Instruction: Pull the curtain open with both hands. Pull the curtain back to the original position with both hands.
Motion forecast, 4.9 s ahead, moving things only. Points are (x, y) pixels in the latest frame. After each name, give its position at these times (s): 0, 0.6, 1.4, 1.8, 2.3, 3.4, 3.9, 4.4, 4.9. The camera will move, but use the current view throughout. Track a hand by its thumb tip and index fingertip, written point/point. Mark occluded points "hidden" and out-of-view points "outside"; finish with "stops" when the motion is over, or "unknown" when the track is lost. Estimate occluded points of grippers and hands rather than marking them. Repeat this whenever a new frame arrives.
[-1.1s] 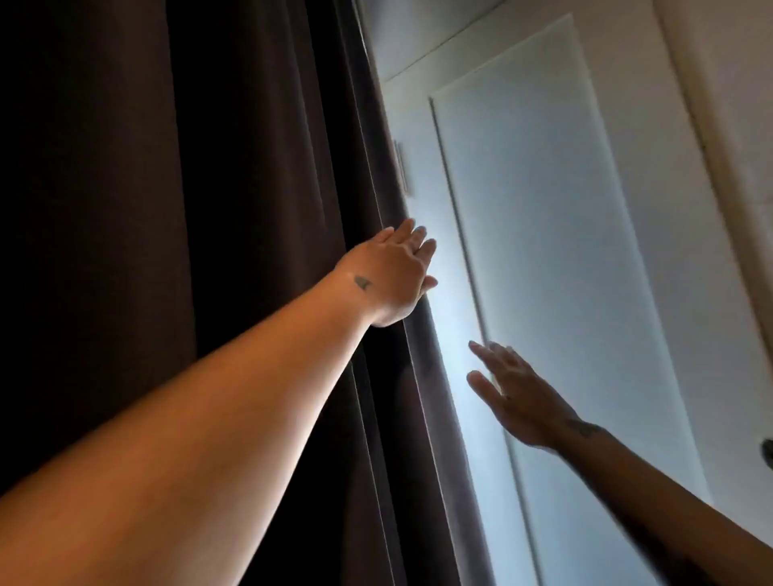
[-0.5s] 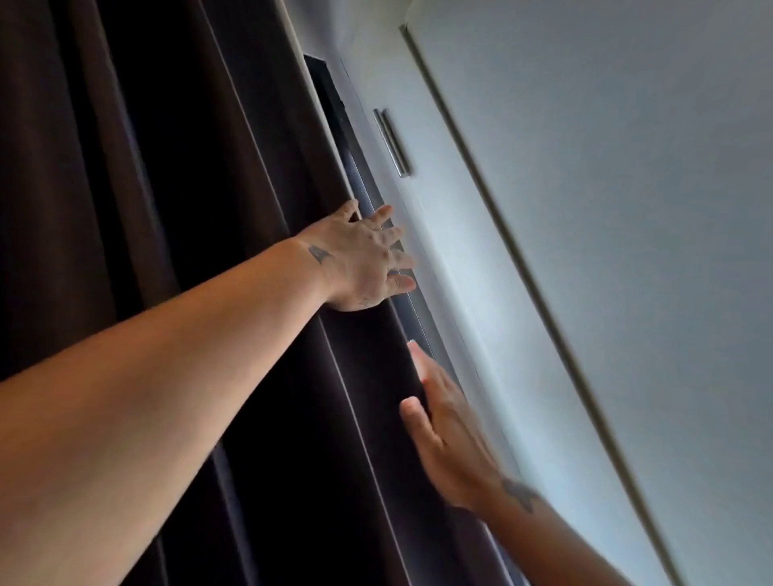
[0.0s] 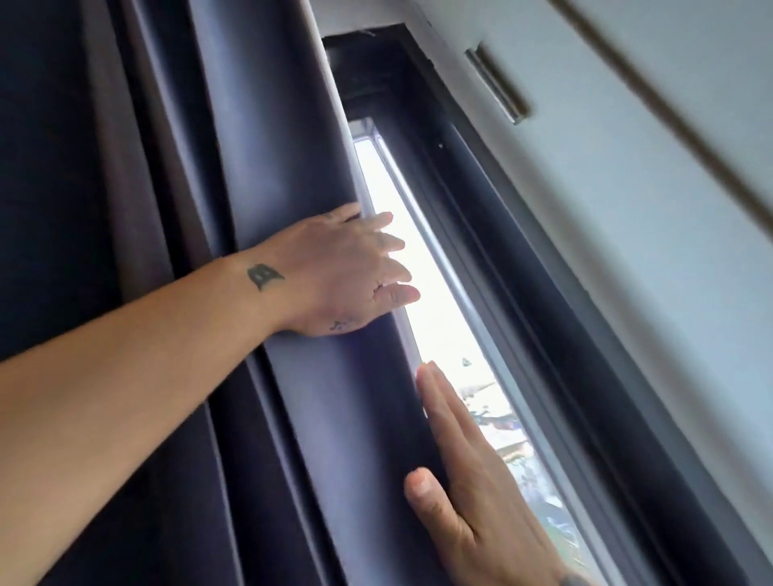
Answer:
dark gray pleated curtain: (205, 242) (64, 203) outside outside outside outside hidden hidden hidden
left hand: (422, 283)/(424, 269) (323, 281)/(331, 259) (222, 300)/(242, 247) (18, 333)/outside outside outside outside unknown
right hand: (404, 482)/(414, 358) (276, 481)/(308, 347) (103, 486)/(194, 347) outside unknown

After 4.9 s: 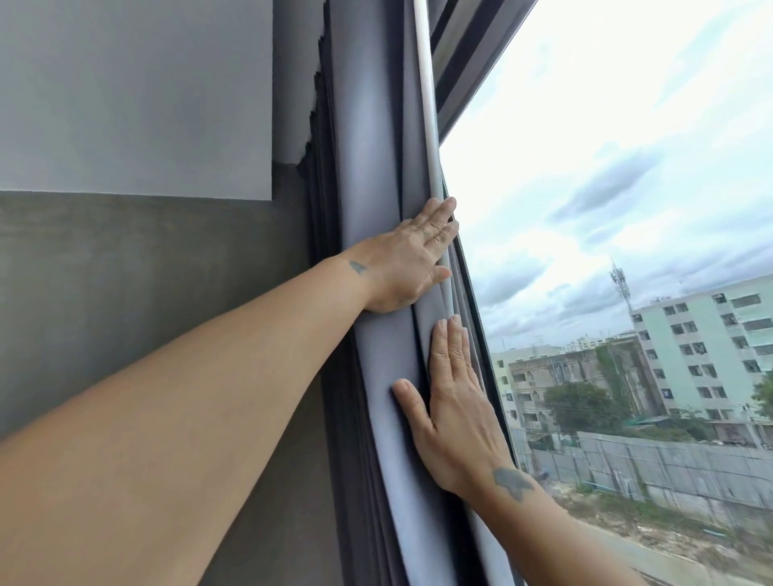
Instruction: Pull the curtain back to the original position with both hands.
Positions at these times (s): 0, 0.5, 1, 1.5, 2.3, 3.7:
dark gray pleated curtain: (386, 326) (352, 340) (336, 355) (331, 365) (314, 332) (330, 367)
left hand: (445, 263)/(453, 211) (406, 293)/(416, 250) (379, 314)/(388, 280) (367, 325)/(374, 294) (350, 341)/(355, 317) (372, 390)/(377, 353)
right hand: (400, 382)/(445, 312) (359, 390)/(397, 335) (340, 396)/(371, 353) (336, 392)/(363, 359) (322, 402)/(346, 372) (364, 468)/(393, 420)

